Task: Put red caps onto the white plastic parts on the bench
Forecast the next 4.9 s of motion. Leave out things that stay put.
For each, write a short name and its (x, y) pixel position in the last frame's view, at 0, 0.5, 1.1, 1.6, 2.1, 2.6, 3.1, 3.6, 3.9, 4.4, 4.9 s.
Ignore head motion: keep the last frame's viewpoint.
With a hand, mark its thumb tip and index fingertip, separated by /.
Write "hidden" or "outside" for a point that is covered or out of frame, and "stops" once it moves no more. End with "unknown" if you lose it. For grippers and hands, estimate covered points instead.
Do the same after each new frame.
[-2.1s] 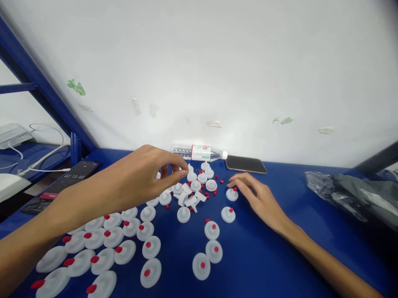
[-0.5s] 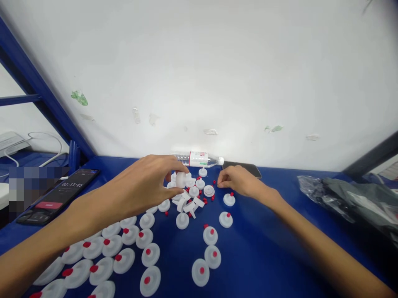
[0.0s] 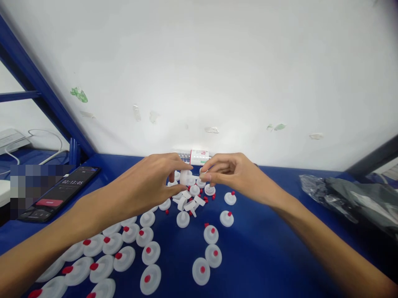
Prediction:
white plastic part: (186, 178) (193, 179) (228, 187) stops
white plastic part: (210, 190) (210, 190) (210, 190) (210, 187) (187, 176) (183, 176) (189, 177) (195, 183) (213, 172) (219, 182) (219, 182)
small red cap: hidden hidden hidden hidden (215, 181) (216, 178) (203, 173) (211, 175) (214, 176) (219, 177) (219, 177)
left hand: (189, 184)/(193, 170) (198, 192)/(207, 167) (192, 176)/(193, 169) (194, 178)/(194, 170) (193, 180)/(195, 173) (187, 180)/(190, 169) (194, 184)/(196, 172) (201, 192)/(214, 155) (199, 174)/(202, 147) (194, 172)/(202, 154) (191, 166)/(193, 155)
right hand: (202, 180)/(201, 177) (206, 175)/(197, 180) (226, 179)/(226, 186) (208, 184)/(212, 186) (210, 169)/(207, 174) (217, 178)/(215, 179) (202, 180)/(204, 176) (203, 188)/(200, 184) (212, 172)/(212, 174) (213, 169)/(214, 171) (202, 165)/(203, 167)

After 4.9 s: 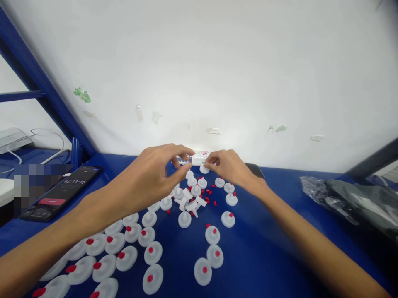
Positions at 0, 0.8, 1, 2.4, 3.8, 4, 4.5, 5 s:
white plastic part: (205, 168) (184, 167) (183, 168) (192, 180) (221, 194) stops
white plastic part: (202, 183) (202, 183) (202, 183) hidden (203, 177) (191, 176) (186, 171) (184, 173)
small red cap: hidden (213, 186) (212, 186) hidden (223, 189) stops
left hand: (194, 167)/(195, 156) (196, 172)/(192, 161) (196, 173)/(192, 163) (199, 190)/(210, 149) (199, 178)/(199, 159) (201, 182)/(198, 170) (198, 174)/(193, 166) (197, 177)/(191, 168)
right hand: (203, 166)/(204, 168) (220, 185)/(214, 184) (218, 185)/(214, 186) (201, 183)/(195, 178) (202, 173)/(203, 177) (197, 166)/(196, 173) (205, 175)/(203, 179) (209, 177)/(209, 180)

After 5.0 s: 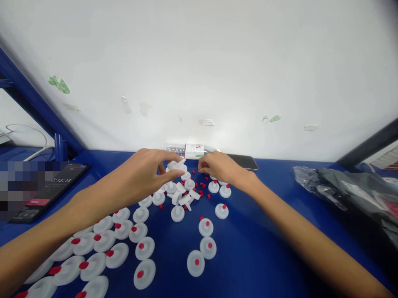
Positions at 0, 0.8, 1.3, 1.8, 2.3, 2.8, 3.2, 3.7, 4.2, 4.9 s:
white plastic part: (175, 166) (176, 169) (175, 171) (173, 172) (171, 166) (177, 164) (204, 174) stops
small red cap: hidden hidden hidden (193, 172) (184, 164) (191, 168) (196, 170) (201, 173) (201, 173) hidden
left hand: (188, 170)/(182, 162) (187, 173)/(181, 165) (187, 174)/(181, 167) (185, 176)/(183, 166) (177, 171)/(178, 162) (185, 171)/(189, 164) (184, 167)/(186, 154) (184, 166)/(184, 160) stops
right hand: (203, 170)/(202, 173) (198, 181)/(193, 181) (199, 181)/(199, 180) (197, 173)/(193, 176) (188, 170)/(184, 165) (186, 164)/(178, 167) (200, 170)/(202, 179) (202, 165)/(203, 169) (201, 169)/(199, 173) (199, 166)/(200, 170)

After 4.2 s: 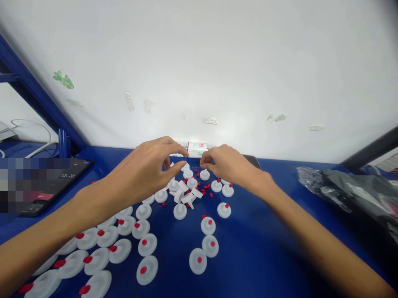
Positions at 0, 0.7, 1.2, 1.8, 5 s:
right hand: (204, 167)/(202, 171) (202, 165)/(202, 168) (206, 168)/(204, 170) (196, 188)/(202, 189) (208, 191)/(197, 171)

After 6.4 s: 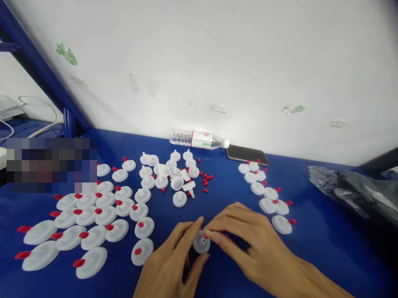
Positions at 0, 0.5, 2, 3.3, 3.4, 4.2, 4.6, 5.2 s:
white plastic part: (201, 242) (201, 243) (241, 194) stops
white plastic part: (189, 186) (189, 186) (204, 200) (197, 236) (198, 235) (202, 238) (201, 239) (232, 210)
small red cap: (205, 236) hidden hidden (247, 188) stops
small red cap: hidden hidden hidden (216, 236) (216, 236) (217, 228) (227, 218) (238, 207)
left hand: (197, 251)/(206, 219) (199, 250)/(206, 219) (192, 240)/(192, 205) (196, 245)/(194, 219) (196, 246)/(194, 219) (199, 248)/(201, 223) (201, 249)/(199, 219) (197, 244)/(199, 213)
right hand: (210, 233)/(203, 238) (213, 240)/(205, 245) (205, 206)/(206, 205) (215, 228)/(208, 222) (216, 236)/(210, 226) (211, 233)/(209, 232) (208, 239)/(202, 242) (224, 200)/(214, 190)

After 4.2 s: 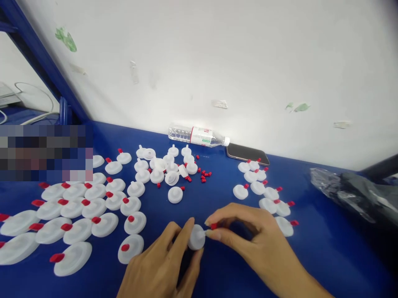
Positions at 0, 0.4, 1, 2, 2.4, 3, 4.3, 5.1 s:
white plastic part: (197, 237) (196, 238) (231, 209) (231, 209) (231, 209) (231, 209) (231, 209) hidden
white plastic part: hidden hidden hidden hidden (199, 255) (194, 244) (203, 270) (215, 236)
small red cap: (213, 226) (225, 215) (237, 205) (237, 205) (237, 205) (237, 205) (237, 205) hidden
small red cap: hidden hidden hidden hidden hidden (207, 177) hidden (220, 230)
left hand: (193, 247)/(196, 221) (195, 249)/(194, 216) (191, 243)/(195, 210) unknown
right hand: (207, 230)/(204, 230) (203, 237)/(196, 240) (222, 196)/(212, 186) unknown

